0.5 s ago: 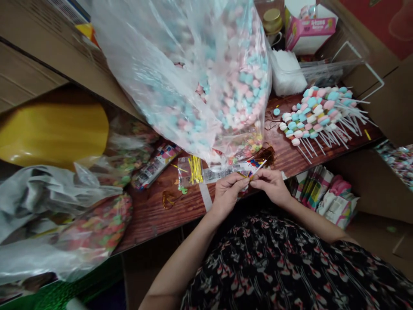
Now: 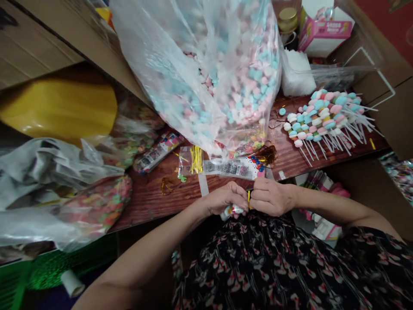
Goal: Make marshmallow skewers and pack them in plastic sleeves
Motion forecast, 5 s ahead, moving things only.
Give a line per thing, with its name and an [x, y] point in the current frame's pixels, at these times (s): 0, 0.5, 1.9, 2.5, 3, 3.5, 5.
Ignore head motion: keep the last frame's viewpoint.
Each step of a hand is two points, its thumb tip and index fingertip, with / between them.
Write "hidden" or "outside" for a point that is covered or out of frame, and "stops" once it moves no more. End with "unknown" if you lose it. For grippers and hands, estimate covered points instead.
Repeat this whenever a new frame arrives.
marshmallow skewer in plastic sleeve: [232, 209] [235, 201] hidden hidden hidden hidden hidden
pastel marshmallow skewer: hidden hidden hidden hidden [342, 86] [315, 153] [306, 159]
printed clear plastic sleeve: [229, 168] [229, 168] [229, 168] [229, 168] [229, 168] [236, 162] [237, 165]
left hand: [248, 206]/[246, 207] [239, 214]/[235, 207] unknown
right hand: [255, 205]/[254, 206] [246, 209]/[251, 211] [271, 167]/[268, 168] [360, 101]/[362, 108] [368, 104]/[363, 108] [347, 157]/[343, 160] [338, 166]/[332, 165]

